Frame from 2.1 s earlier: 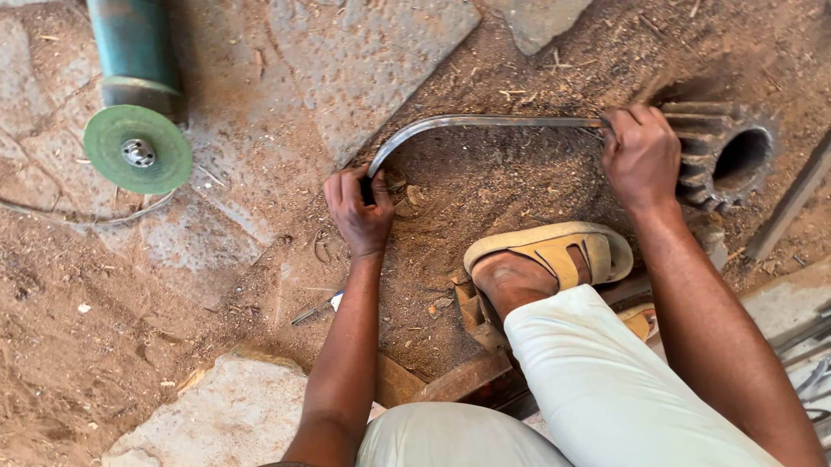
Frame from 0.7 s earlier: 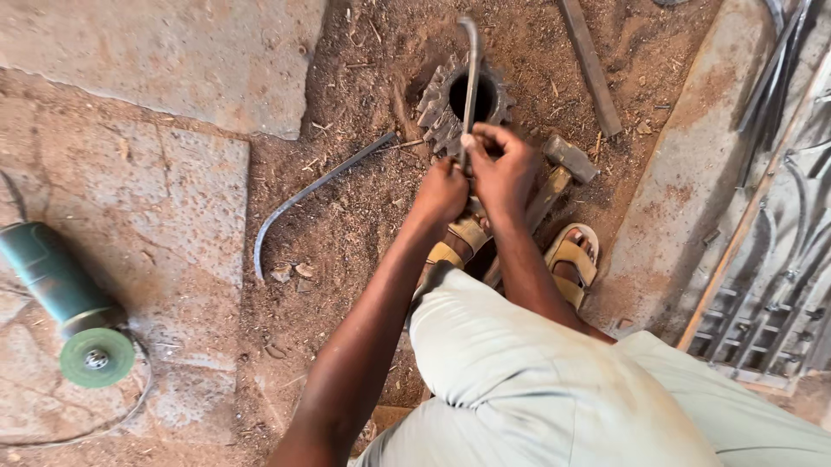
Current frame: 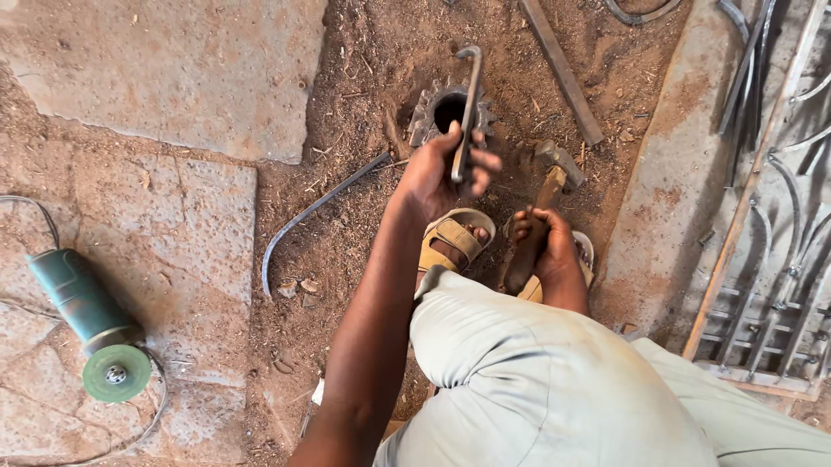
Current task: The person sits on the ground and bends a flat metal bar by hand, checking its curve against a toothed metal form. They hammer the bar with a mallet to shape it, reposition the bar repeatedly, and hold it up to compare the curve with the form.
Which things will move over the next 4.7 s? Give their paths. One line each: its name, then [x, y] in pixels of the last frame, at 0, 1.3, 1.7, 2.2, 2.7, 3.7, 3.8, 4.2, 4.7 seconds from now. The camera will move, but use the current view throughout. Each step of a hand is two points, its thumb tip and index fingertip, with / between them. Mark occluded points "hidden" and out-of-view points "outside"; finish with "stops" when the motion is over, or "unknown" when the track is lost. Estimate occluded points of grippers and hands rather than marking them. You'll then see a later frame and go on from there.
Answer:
curved flat metal bar: [470, 106] [462, 74] [459, 97] [453, 115] [448, 119] [451, 141] [451, 139] [444, 164] hidden
wooden-handled hammer: [544, 204] [509, 144] [671, 121] [585, 124] [532, 128] [497, 143] [521, 136] [486, 145] [477, 137]
left hand: [452, 127]/[477, 142] [442, 140]/[438, 159] [431, 181]/[425, 196] [426, 190]/[427, 215] [422, 195]/[419, 225] [420, 208]/[419, 238] [418, 220]/[412, 247] [411, 224]/[409, 253] [409, 231]/[403, 259]
right hand: [538, 208]/[527, 208] [503, 178]/[513, 184] [590, 181]/[603, 142] [573, 166]/[573, 164] [534, 158]/[535, 165] [488, 159]/[500, 169] [516, 141]/[518, 152] [477, 153]/[490, 162] [475, 160]/[488, 163]

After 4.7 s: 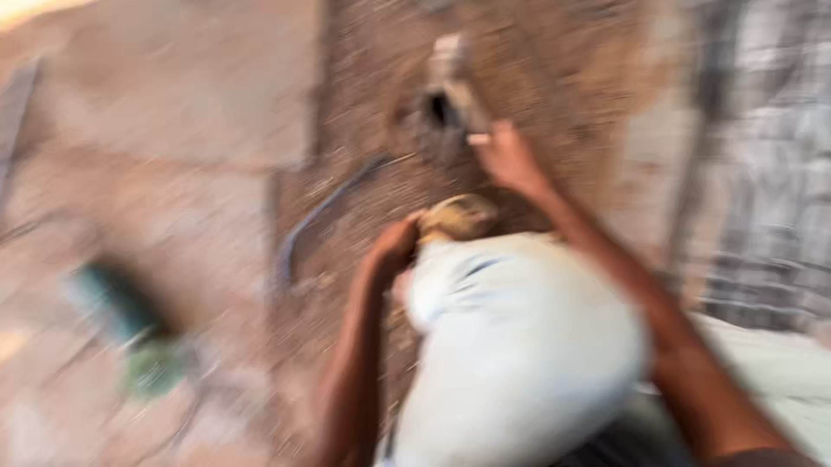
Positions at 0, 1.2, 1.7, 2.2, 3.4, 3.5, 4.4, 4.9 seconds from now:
curved flat metal bar: hidden [446, 95] [435, 119] [448, 98] [326, 200] [326, 201] stops
wooden-handled hammer: [473, 114] [590, 80] [479, 121] [536, 188] [455, 167] stops
left hand: [418, 215]/[414, 242] [403, 179]/[400, 184] [405, 173]/[403, 180] [430, 174]/[432, 190] [291, 287]/[279, 283] [291, 288]/[279, 284] [298, 286]/[283, 283] [303, 285]/[292, 289]
right hand: [473, 139]/[486, 143] [577, 125]/[572, 109] [474, 129]/[477, 145] [528, 183]/[527, 195] [339, 194]/[330, 189] [340, 197]/[331, 191] [347, 188]/[340, 189] [367, 175]/[358, 173]

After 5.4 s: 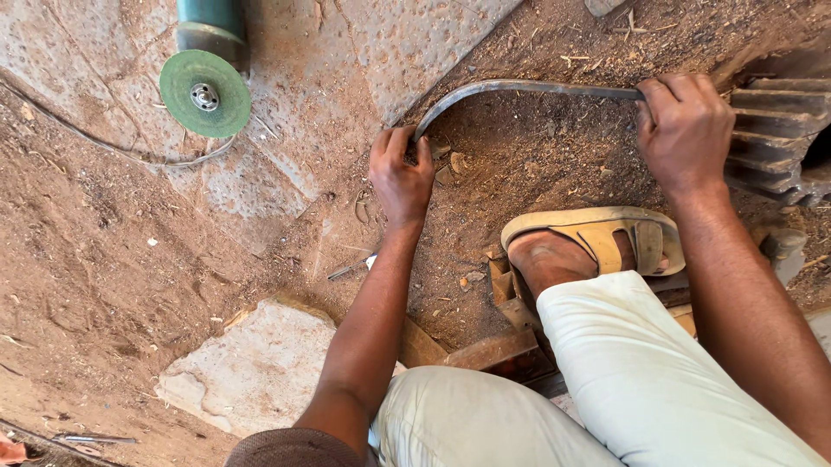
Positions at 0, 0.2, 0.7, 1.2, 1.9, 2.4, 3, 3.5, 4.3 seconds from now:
curved flat metal bar: [526, 86] [529, 86] [534, 87] [529, 85] [542, 87] [543, 88] [543, 87] [540, 85] [538, 81]
left hand: [421, 138]/[412, 132] [425, 134]/[416, 127] [426, 126]/[417, 115] [433, 128]/[418, 109] [426, 145]/[411, 130] [421, 140]/[414, 130] [421, 139]/[416, 131] [420, 137]/[415, 128] [427, 133]/[420, 124]
right hand: [647, 101]/[649, 92] [647, 95]/[649, 89] [650, 93]/[646, 92] [649, 91]/[648, 91] [688, 117]/[687, 100] [687, 111]/[687, 99] [689, 111]/[687, 96] [691, 108]/[685, 98] [694, 106]/[689, 94]

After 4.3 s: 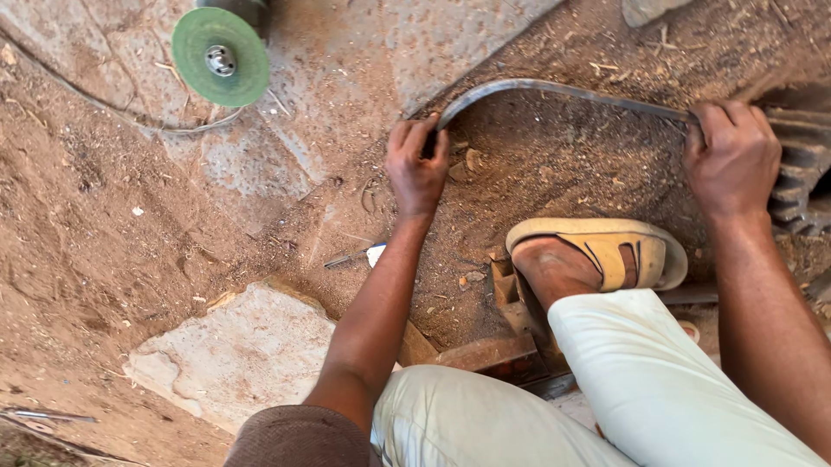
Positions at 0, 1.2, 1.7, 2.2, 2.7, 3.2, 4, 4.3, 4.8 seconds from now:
curved flat metal bar: [558, 88] [560, 91] [558, 90] [556, 90] [569, 91] [574, 96] outside [830, 167] outside
wooden-handled hammer: [697, 293] [697, 293] [697, 293] [697, 293] [697, 293] [697, 293] [672, 288] [685, 290] outside
left hand: [441, 129]/[435, 120] [439, 131]/[434, 124] [438, 130]/[433, 124] [445, 133]/[429, 115] [464, 114]/[449, 90] [469, 99]/[469, 80] [739, 206]/[721, 194] [708, 192]/[677, 193] [732, 192]/[694, 193]
right hand: [706, 130]/[703, 118] [701, 124]/[698, 116] [699, 125]/[697, 119] [696, 126]/[696, 119] [597, 119]/[609, 92] [548, 82]/[540, 76] [657, 280]/[645, 294] [675, 283]/[660, 281] [780, 344]/[761, 335]

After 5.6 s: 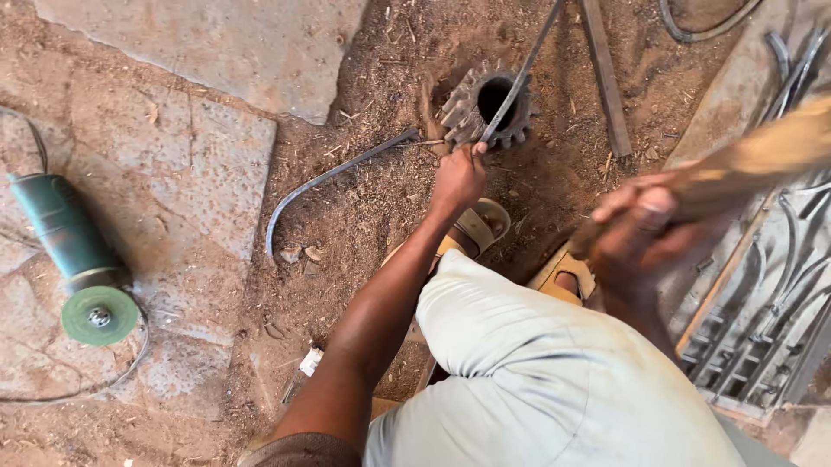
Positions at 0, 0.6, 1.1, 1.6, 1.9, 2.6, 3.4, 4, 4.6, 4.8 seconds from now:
curved flat metal bar: [523, 73] [509, 59] [513, 51] [510, 47] [521, 35] [330, 154] [340, 174] stops
wooden-handled hammer: [727, 175] [582, 187] [540, 148] [538, 167] [536, 179] [533, 206] stops
left hand: [480, 144]/[476, 157] [479, 139]/[477, 161] [484, 136]/[480, 152] [496, 116]/[484, 114] [505, 62]/[499, 73] [279, 229]/[270, 225] [284, 241]/[271, 235] [258, 243]/[254, 230] [278, 249]/[269, 246] [277, 250]/[270, 248]
right hand: [648, 196]/[643, 187] [567, 212]/[564, 217] [533, 185]/[545, 177] [464, 105]/[483, 104] [491, 113]/[541, 89] [347, 151]/[342, 141] [358, 159]/[357, 157] stops

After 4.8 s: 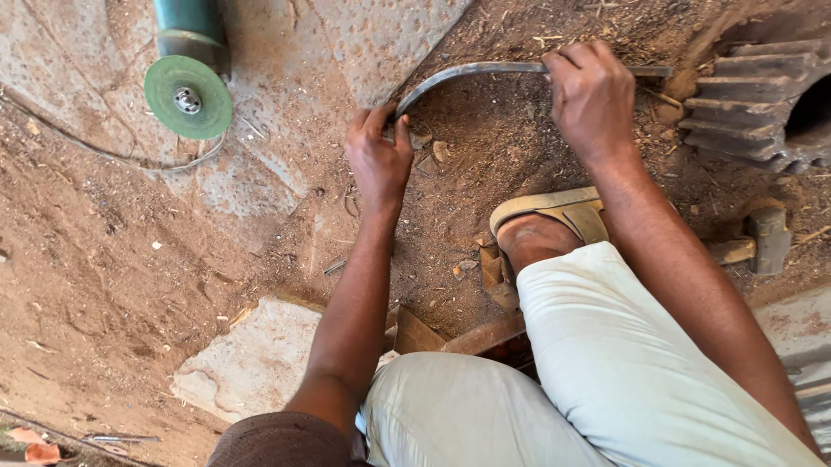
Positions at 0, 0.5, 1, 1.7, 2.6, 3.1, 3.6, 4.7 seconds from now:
curved flat metal bar: [519, 66] [524, 70] [533, 71] [522, 71] [509, 67] [514, 69] [509, 31] [758, 66]
wooden-handled hammer: [731, 250] [731, 250] [731, 250] [731, 250] [731, 250] [731, 250] [731, 250] [699, 258]
left hand: [402, 118]/[394, 110] [412, 114]/[401, 96] [411, 106]/[406, 89] [412, 94]/[407, 80] [402, 116]/[392, 106] [406, 114]/[396, 106] [403, 59]/[381, 34] [623, 99]/[599, 87]
right hand: [558, 61]/[553, 60] [517, 65]/[514, 57] [585, 84]/[599, 55] [635, 70]/[633, 69] [638, 66]/[630, 63] [621, 68]/[616, 61] [536, 44]/[513, 19] [694, 236]/[674, 235]

